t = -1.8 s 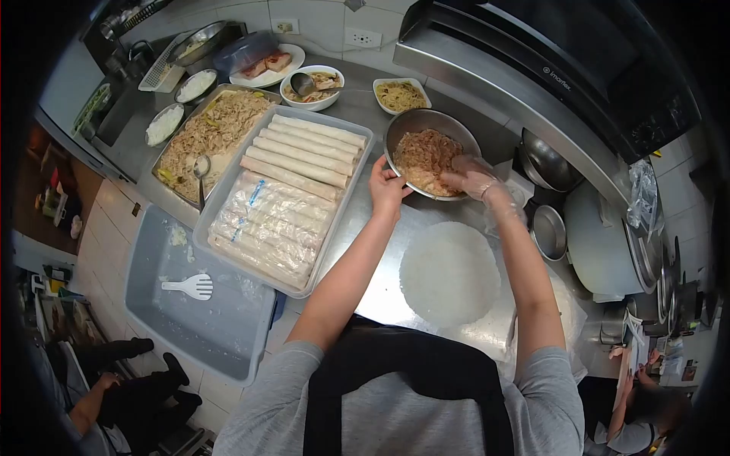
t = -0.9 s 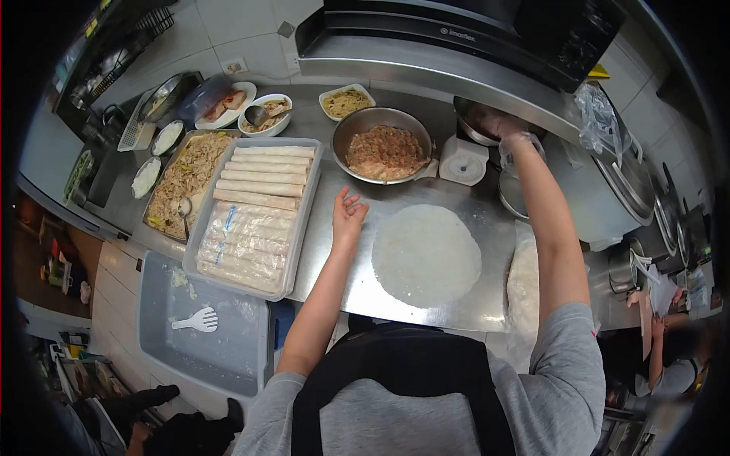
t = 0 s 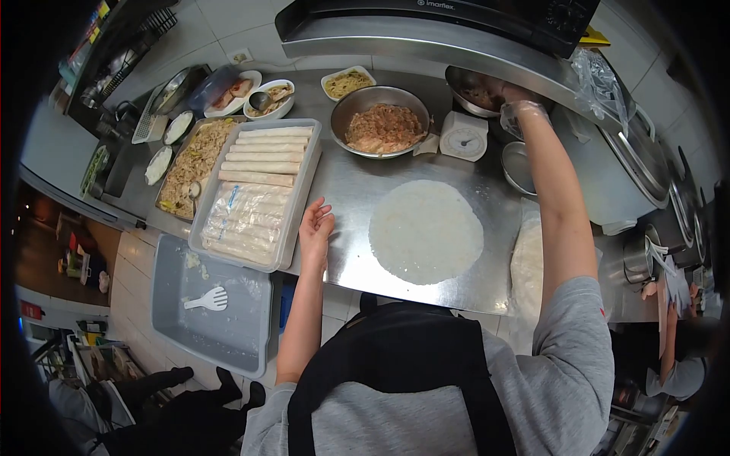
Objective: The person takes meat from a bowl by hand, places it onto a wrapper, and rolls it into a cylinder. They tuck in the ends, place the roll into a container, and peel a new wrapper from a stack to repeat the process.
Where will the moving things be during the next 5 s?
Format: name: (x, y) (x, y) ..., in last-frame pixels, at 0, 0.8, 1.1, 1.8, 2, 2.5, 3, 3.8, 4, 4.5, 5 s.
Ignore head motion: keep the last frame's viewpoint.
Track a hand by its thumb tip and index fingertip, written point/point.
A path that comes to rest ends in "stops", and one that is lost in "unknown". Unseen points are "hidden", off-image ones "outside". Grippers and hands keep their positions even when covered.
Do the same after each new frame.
medium steel mixing bowl: (478, 91) (478, 91) (483, 93) (496, 105) (492, 92) stops
portion of ground meat: hidden (482, 97) (482, 97) (495, 121) (479, 171) (427, 232) (423, 235) (407, 235) (398, 232) (401, 230) (391, 231)
left hand: (333, 216)/(323, 199) (362, 191)/(358, 175) (464, 95)/(447, 78) (468, 107)/(462, 73) (480, 94)/(461, 75) (395, 254)/(399, 245) (393, 273)/(397, 261) (381, 268)/(383, 251) stops
right hand: (485, 53)/(491, 50) (399, 135)/(399, 128) (494, 130)/(491, 125) (490, 106)/(486, 102) (472, 172)/(472, 158) (417, 228)/(421, 217) (423, 252)/(422, 224) (422, 265)/(415, 226) (405, 266)/(399, 231) (405, 247)/(412, 220) (391, 244)/(394, 208)

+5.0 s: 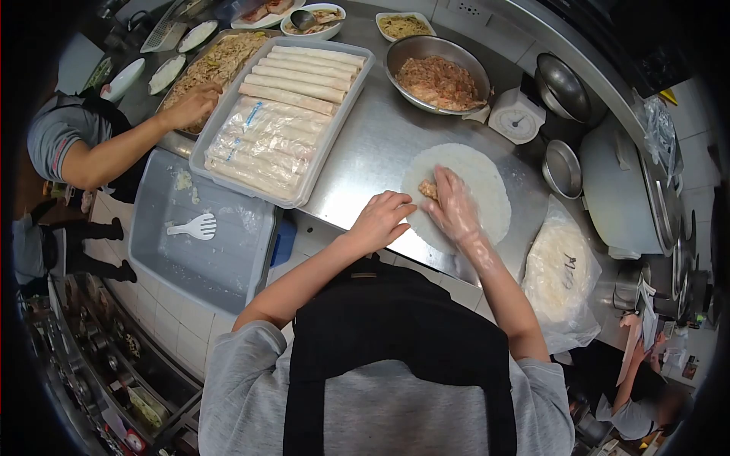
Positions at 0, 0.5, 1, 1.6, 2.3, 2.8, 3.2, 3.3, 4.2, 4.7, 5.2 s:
portion of ground meat: (431, 190) (430, 188) (425, 184) (437, 193) (439, 195) (443, 198) (443, 198) (444, 197) (453, 203) stops
left hand: (406, 228)/(414, 207) (402, 219)/(407, 199) (399, 216)/(404, 200) (415, 215)/(422, 158) stops
right hand: (426, 204)/(439, 168) (437, 203)/(445, 171) (417, 193)/(425, 177) (443, 212)/(453, 190) (454, 211)/(457, 194) (462, 218)/(467, 201) (467, 221)/(472, 201) (468, 221)/(475, 201) (479, 228)/(489, 209) (479, 224)/(482, 207) (480, 229)/(490, 210)

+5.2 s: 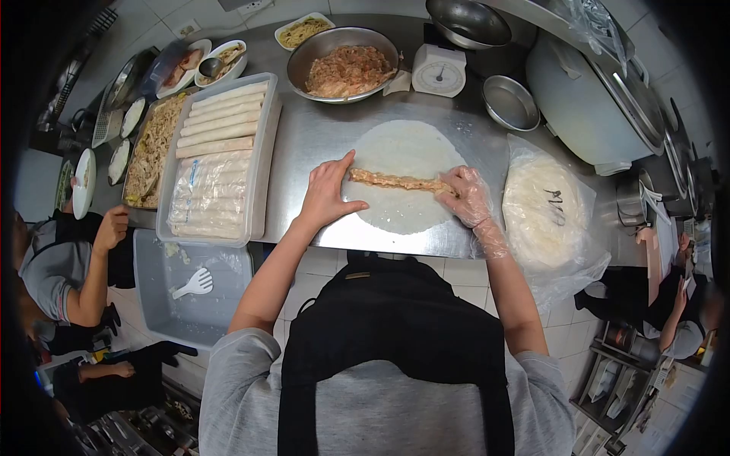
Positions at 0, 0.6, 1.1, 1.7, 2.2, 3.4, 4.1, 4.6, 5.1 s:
thin white spring roll wrapper: (406, 177) (406, 177) (406, 177) (406, 177) (406, 177) (417, 157) (409, 164) stops
left hand: (364, 209)/(352, 152) (364, 209)/(352, 152) (364, 208)/(351, 151) (364, 208)/(343, 148) (365, 209)/(343, 147) (405, 154)/(408, 138) (372, 192)/(372, 170) (456, 197)/(454, 177) (425, 197)/(421, 178)
right hand: (438, 198)/(441, 175) (451, 198)/(451, 175) (438, 198)/(442, 173) (355, 188)/(357, 174) (436, 191)/(442, 178) (451, 156)/(454, 148) (453, 187)/(461, 174) (408, 142)/(418, 149) (402, 141)/(411, 146)

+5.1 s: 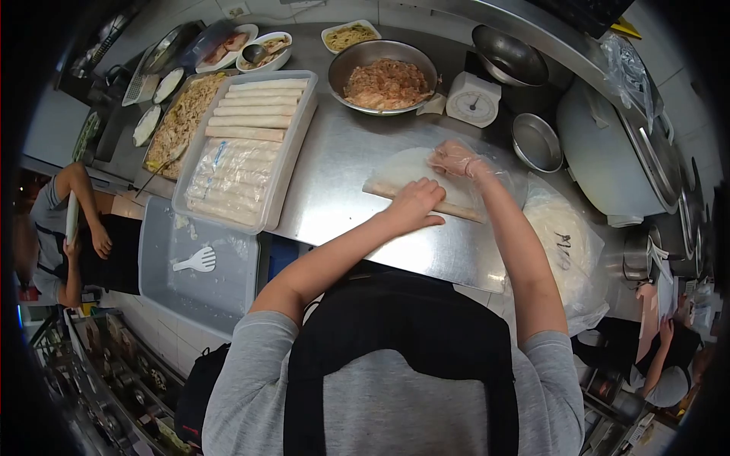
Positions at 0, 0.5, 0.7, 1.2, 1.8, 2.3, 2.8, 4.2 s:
left hand: (440, 220)/(439, 202) (390, 210)/(389, 192) (388, 213)/(389, 196) (406, 214)/(403, 198) (426, 218)/(423, 202) (456, 226)/(450, 206) (479, 230)/(476, 212) (382, 202)/(380, 195)
right hand: (427, 162)/(435, 169) (410, 162)/(417, 169) (410, 162)/(417, 170) (409, 163)/(419, 168) (420, 161)/(427, 169) (425, 161)/(431, 168) (425, 160)/(428, 167) (469, 212)/(476, 208)

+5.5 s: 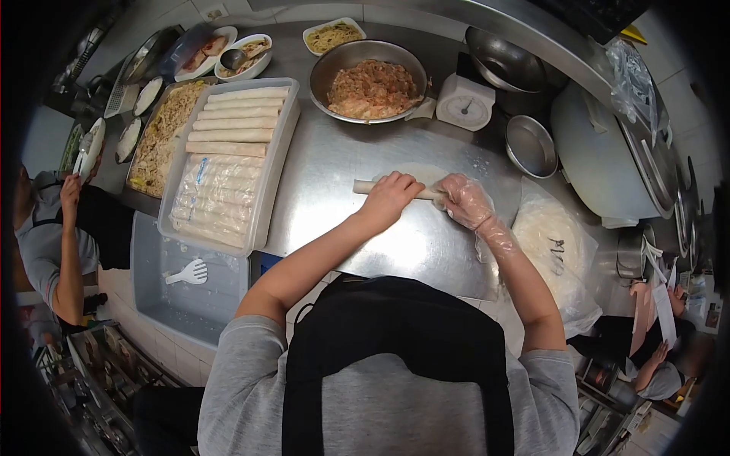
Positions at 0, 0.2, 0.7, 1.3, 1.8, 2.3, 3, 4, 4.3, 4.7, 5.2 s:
thin white spring roll wrapper: (415, 189) (409, 215) (411, 219) (409, 219) (411, 221) (405, 220) hidden (410, 220) (412, 220) (413, 212) (413, 193)
left hand: (403, 203)/(419, 191) (398, 237)/(416, 214) (420, 263)/(423, 224) (421, 263)/(422, 225) (422, 264)/(422, 226) (411, 261)/(403, 221) unknown
right hand: (438, 206)/(438, 195) (443, 218)/(441, 208) (514, 143)/(523, 138) (448, 211)/(466, 199) (516, 147)/(530, 143) (398, 197)/(421, 193) (405, 203)/(423, 185) (413, 196)/(435, 178) (449, 208)/(469, 198) (436, 225)/(437, 216) (431, 199)/(432, 191)

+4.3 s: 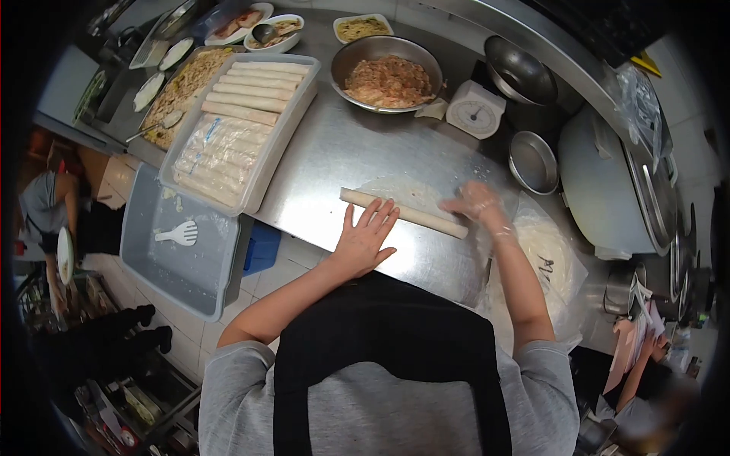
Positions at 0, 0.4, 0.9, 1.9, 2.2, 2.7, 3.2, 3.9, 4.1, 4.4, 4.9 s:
thin white spring roll wrapper: (405, 211) (406, 202) (410, 185) (410, 191) (440, 177) (447, 193) (441, 191) (432, 198) (434, 173) (429, 171) (379, 141)
left hand: (393, 250)/(396, 210) (388, 206)/(400, 199) (404, 187)/(414, 181) (445, 211)/(449, 199) (468, 198)/(473, 178) (493, 188)/(498, 181) (494, 193)/(494, 191) (477, 194)/(461, 185) (470, 179)/(460, 169) (459, 177)/(456, 167) (398, 83)/(411, 78)
right hand: (443, 206)/(465, 202) (427, 218)/(430, 211) (426, 194)/(429, 187) (494, 219)/(499, 206) (494, 226)/(503, 209) (462, 191)/(478, 160) (475, 184)/(478, 158) (454, 192)/(452, 167) (439, 202)/(454, 160) (420, 174)/(432, 148) (419, 174)/(416, 135)

